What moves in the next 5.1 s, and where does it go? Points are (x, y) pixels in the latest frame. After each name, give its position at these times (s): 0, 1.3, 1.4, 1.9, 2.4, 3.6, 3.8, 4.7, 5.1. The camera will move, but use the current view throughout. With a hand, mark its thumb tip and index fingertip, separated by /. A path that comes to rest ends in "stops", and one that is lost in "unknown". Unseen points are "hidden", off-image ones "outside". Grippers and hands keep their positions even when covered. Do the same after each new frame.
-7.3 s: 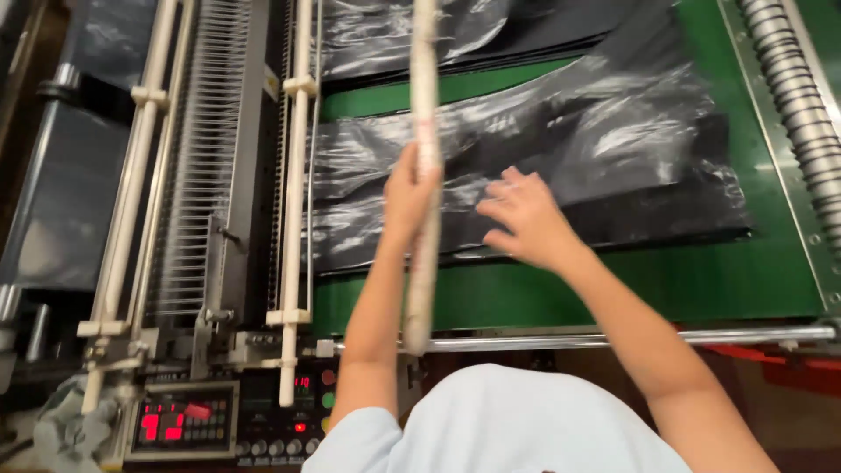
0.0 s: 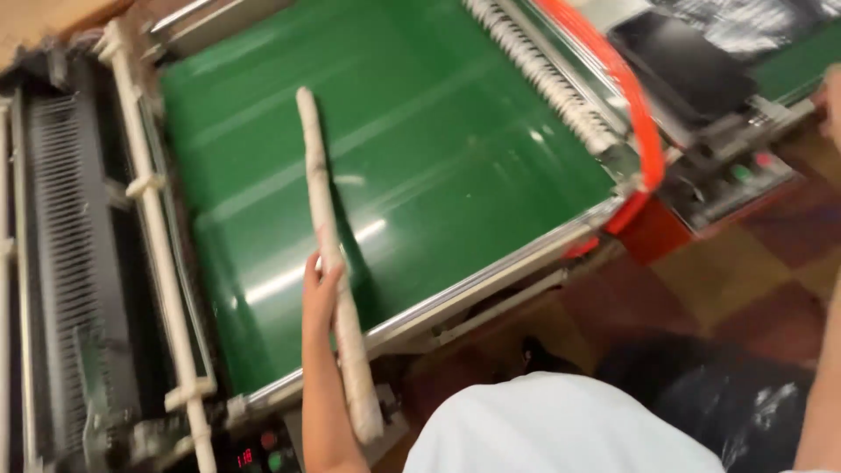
long white wrapped stick: (330, 256) (349, 265) (350, 262) (348, 263) (343, 267) (392, 219) (399, 215) (294, 252) (279, 298)
left hand: (339, 268)/(323, 251) (352, 277)/(345, 265) (351, 278)/(345, 265) (348, 279)/(340, 267) (343, 284)/(334, 273) (419, 257)/(377, 251) (439, 284)/(393, 279) (351, 295)/(303, 292) (326, 311)/(286, 315)
right hand: (765, 140)/(806, 105) (784, 45)/outside (791, 46)/outside (793, 49)/(796, 2) (799, 51)/(806, 1) outside outside (778, 177)/(776, 166) unknown

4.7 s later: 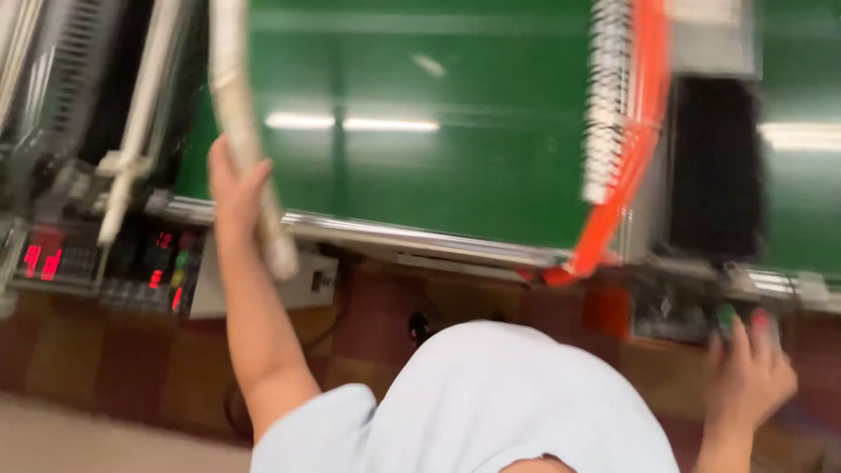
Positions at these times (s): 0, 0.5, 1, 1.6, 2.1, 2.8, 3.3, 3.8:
long white wrapped stick: (234, 99) (197, 130) (328, 79) (487, 88) (275, 127) (259, 96) (358, 128) (353, 123)
left hand: (267, 169)/(228, 140) (232, 168)/(199, 149) (347, 122)/(316, 91) (480, 138)/(462, 99) (300, 150)/(265, 115) (262, 201)/(227, 152) (285, 214)/(284, 174) (270, 209)/(255, 178)

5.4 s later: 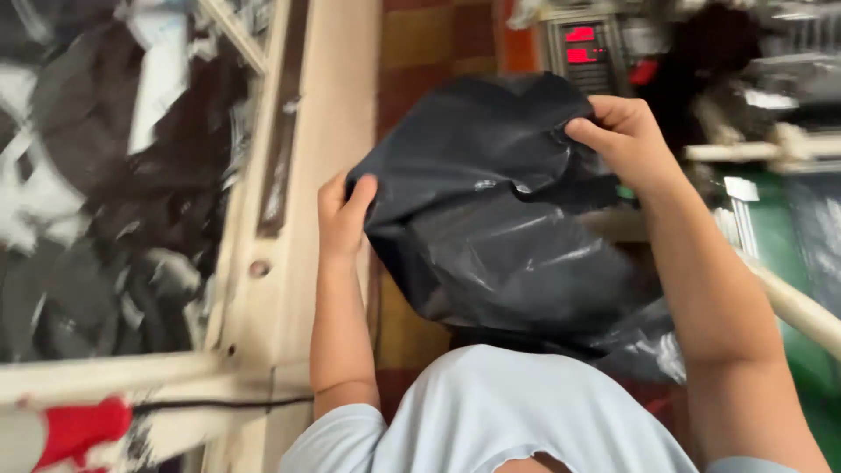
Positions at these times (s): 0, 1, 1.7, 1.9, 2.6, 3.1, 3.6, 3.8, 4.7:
black plastic bag: (493, 217) (426, 178) (408, 117) (408, 91) outside outside outside outside outside
left hand: (373, 184)/(363, 191) (353, 51)/(350, 57) outside outside outside outside outside outside outside
right hand: (570, 130)/(576, 140) (552, 184)/(526, 182) outside outside outside outside outside outside outside

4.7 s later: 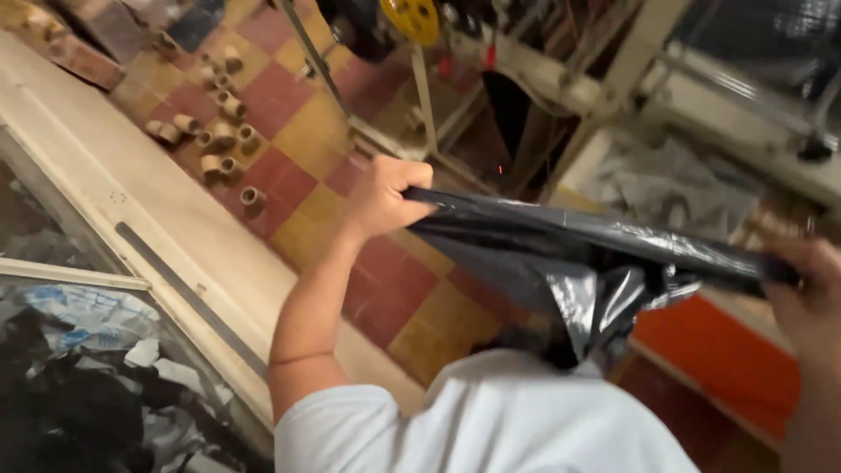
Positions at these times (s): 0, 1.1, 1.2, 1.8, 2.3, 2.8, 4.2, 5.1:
black plastic bag: (585, 263) (532, 201) (556, 209) (634, 236) (680, 283) (662, 280) (608, 310) (634, 351)
left hand: (428, 196)/(416, 191) (559, 247)/(536, 233) (536, 241)/(520, 229) (542, 232)/(552, 227) (599, 227)/(582, 240) (634, 262)/(630, 273) (579, 340)/(570, 339) (506, 308)/(504, 315)
right hand: (767, 276)/(772, 246) (595, 257)/(599, 237) (629, 265)/(632, 240) (740, 276)/(776, 290) (792, 335)/(813, 342) (651, 317)/(656, 324) (620, 371)/(636, 360) (733, 400)/(746, 426)

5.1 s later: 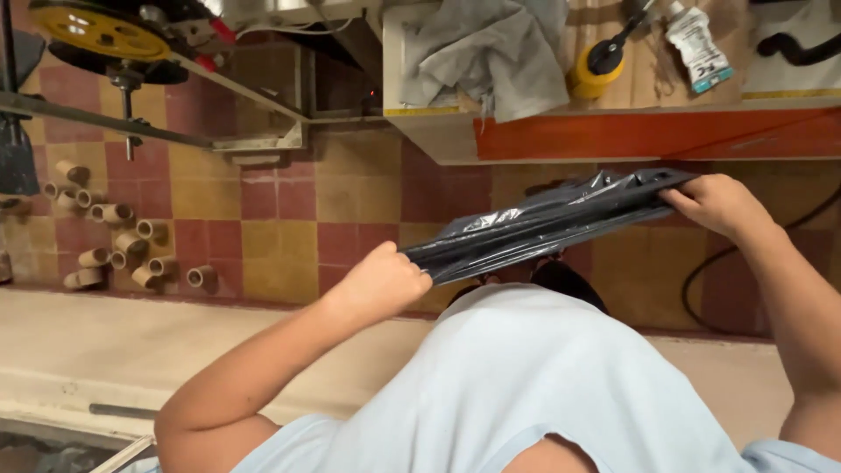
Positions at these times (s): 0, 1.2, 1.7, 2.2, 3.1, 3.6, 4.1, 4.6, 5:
black plastic bag: (545, 223) (638, 183) (557, 180) (550, 155) (551, 143) (557, 129) (561, 129) (547, 139) (549, 135)
left hand: (404, 280)/(403, 291) (460, 208)/(445, 210) (398, 175)/(395, 177) (400, 147)/(391, 149) (400, 138)/(397, 136) (398, 120)/(398, 120) (397, 120)/(394, 121) (388, 139)/(388, 135) (388, 117)/(384, 116)
right hand: (662, 194)/(687, 206) (822, 159)/(828, 152) (733, 176)/(740, 179) (706, 163)/(719, 153) (707, 143)/(708, 140) (720, 110)/(730, 112) (732, 95)/(752, 88) (698, 126)/(708, 120) (710, 118)/(716, 117)

